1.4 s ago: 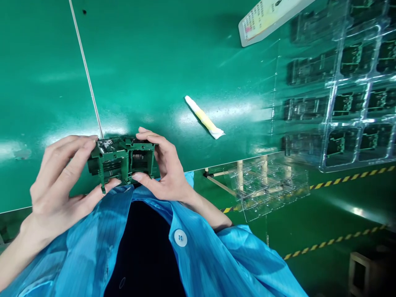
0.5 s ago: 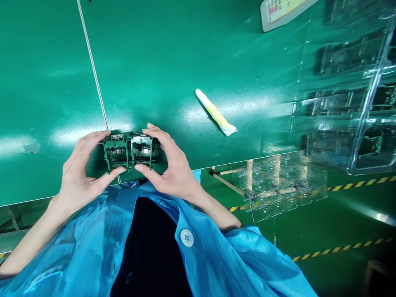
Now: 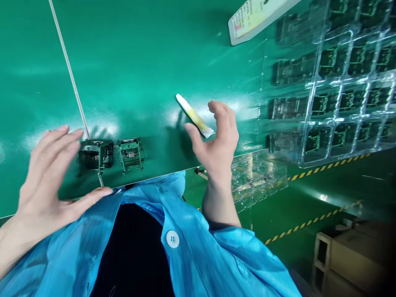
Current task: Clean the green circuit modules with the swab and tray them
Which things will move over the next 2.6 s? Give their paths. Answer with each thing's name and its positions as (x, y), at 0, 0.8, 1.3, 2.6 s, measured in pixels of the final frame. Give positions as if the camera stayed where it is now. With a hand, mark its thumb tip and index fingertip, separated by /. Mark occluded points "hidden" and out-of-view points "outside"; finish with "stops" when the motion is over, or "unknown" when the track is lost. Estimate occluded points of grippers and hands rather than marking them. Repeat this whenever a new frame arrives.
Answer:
yellow and white cleaning swab: (194, 116) (148, 156) (180, 138) (205, 117)
green circuit module: (96, 155) (96, 155) (96, 155) (59, 137)
green circuit module: (131, 153) (132, 153) (130, 152) (148, 142)
left hand: (110, 184)/(81, 137) (126, 171)/(130, 143) (104, 188)/(71, 126) (58, 147)/(42, 152)
right hand: (183, 126)/(195, 106) (162, 156)/(148, 156) (188, 141)/(181, 136) (152, 161)/(141, 179)

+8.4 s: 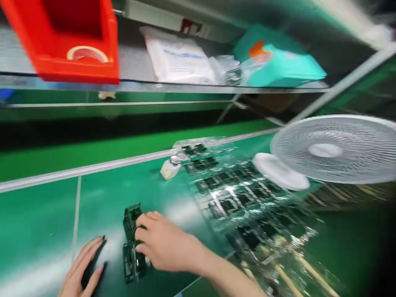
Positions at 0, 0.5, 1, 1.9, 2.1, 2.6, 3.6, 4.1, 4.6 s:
green circuit module: (132, 262) (132, 262) (79, 251) (64, 277) (61, 279) (55, 287) outside stops
green circuit module: (133, 223) outside (102, 249) (85, 268) (82, 271) (79, 279) (96, 285) (89, 288) (88, 290)
right hand: (140, 248)/(143, 245) (118, 274)/(121, 282) (115, 254)/(118, 225) (78, 289)/(87, 249) (74, 293)/(85, 250) outside/(85, 255) outside/(99, 258) outside/(93, 263) outside/(90, 263)

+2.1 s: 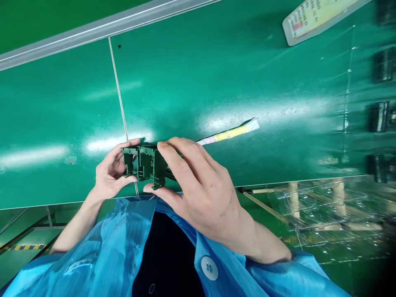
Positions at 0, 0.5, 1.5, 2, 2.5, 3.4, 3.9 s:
green circuit module: (132, 161) (129, 166) (135, 178) (135, 178) (134, 177) (140, 177) (130, 161)
green circuit module: (153, 163) (151, 169) (170, 176) (165, 179) (163, 178) (167, 177) (176, 161)
left hand: (137, 179)/(130, 142) (136, 185)/(125, 147) (135, 200)/(128, 165) (133, 197)/(122, 162) (133, 198)/(122, 161) (138, 194)/(132, 160) (130, 173)/(126, 167)
right hand: (148, 177)/(152, 144) (148, 182)/(153, 150) (157, 206)/(169, 153) (151, 205)/(165, 159) (149, 201)/(161, 157) (158, 196)/(164, 159) (174, 185)/(169, 183)

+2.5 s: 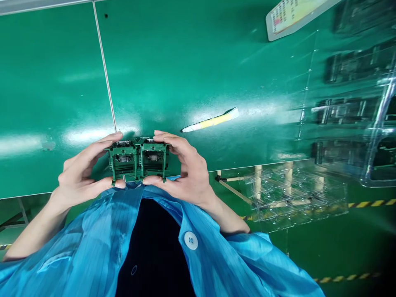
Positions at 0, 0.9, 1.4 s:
green circuit module: (124, 160) (129, 161) (120, 144)
green circuit module: (154, 159) (157, 159) (167, 143)
left hand: (123, 180)/(112, 141) (128, 177)/(122, 142) (119, 158)/(115, 148)
right hand: (139, 182)/(153, 138) (148, 178)/(156, 140) (164, 168)/(160, 163)

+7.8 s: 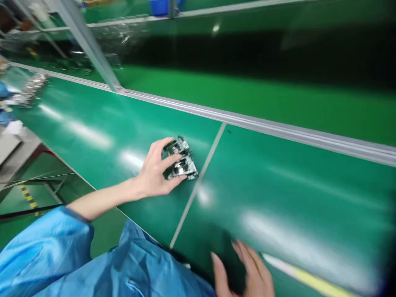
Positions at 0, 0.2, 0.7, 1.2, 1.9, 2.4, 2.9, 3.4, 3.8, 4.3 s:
green circuit module: (176, 150) (193, 200) (207, 219) (194, 223) (187, 225) (188, 227) (203, 244) (203, 244) (203, 244) (177, 219)
green circuit module: (185, 167) (209, 223) (216, 261) (243, 266) (216, 247) (216, 247) (234, 270) outside (246, 281) (206, 249)
left hand: (188, 170)/(183, 153) (204, 230)/(205, 206) (199, 214)/(211, 188) (193, 213)/(201, 218) (193, 225)/(198, 217) (195, 228)/(198, 226) (196, 238)/(214, 220) outside (179, 222)/(192, 202) (174, 237)/(183, 205)

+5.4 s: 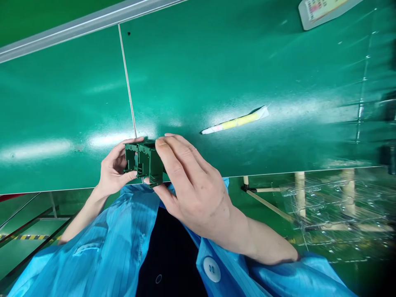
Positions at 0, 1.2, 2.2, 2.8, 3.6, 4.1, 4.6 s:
yellow and white cleaning swab: (235, 122) (235, 122) (235, 122) (235, 122) (279, 168) (189, 174) (341, 110)
green circuit module: (134, 158) (142, 170) (143, 173) (144, 163) (145, 154) stops
green circuit module: (152, 163) (174, 165) (175, 166) (163, 156) (175, 157) (183, 157) (182, 158)
left hand: (142, 175)/(135, 140) (142, 182)/(139, 146) (147, 188)/(145, 154) unknown
right hand: (156, 170)/(150, 142) (166, 191)/(174, 136) (167, 189)/(167, 138) (162, 177)/(168, 135) (277, 169)/(262, 161) (208, 182)/(209, 201) (306, 109)/(288, 111)

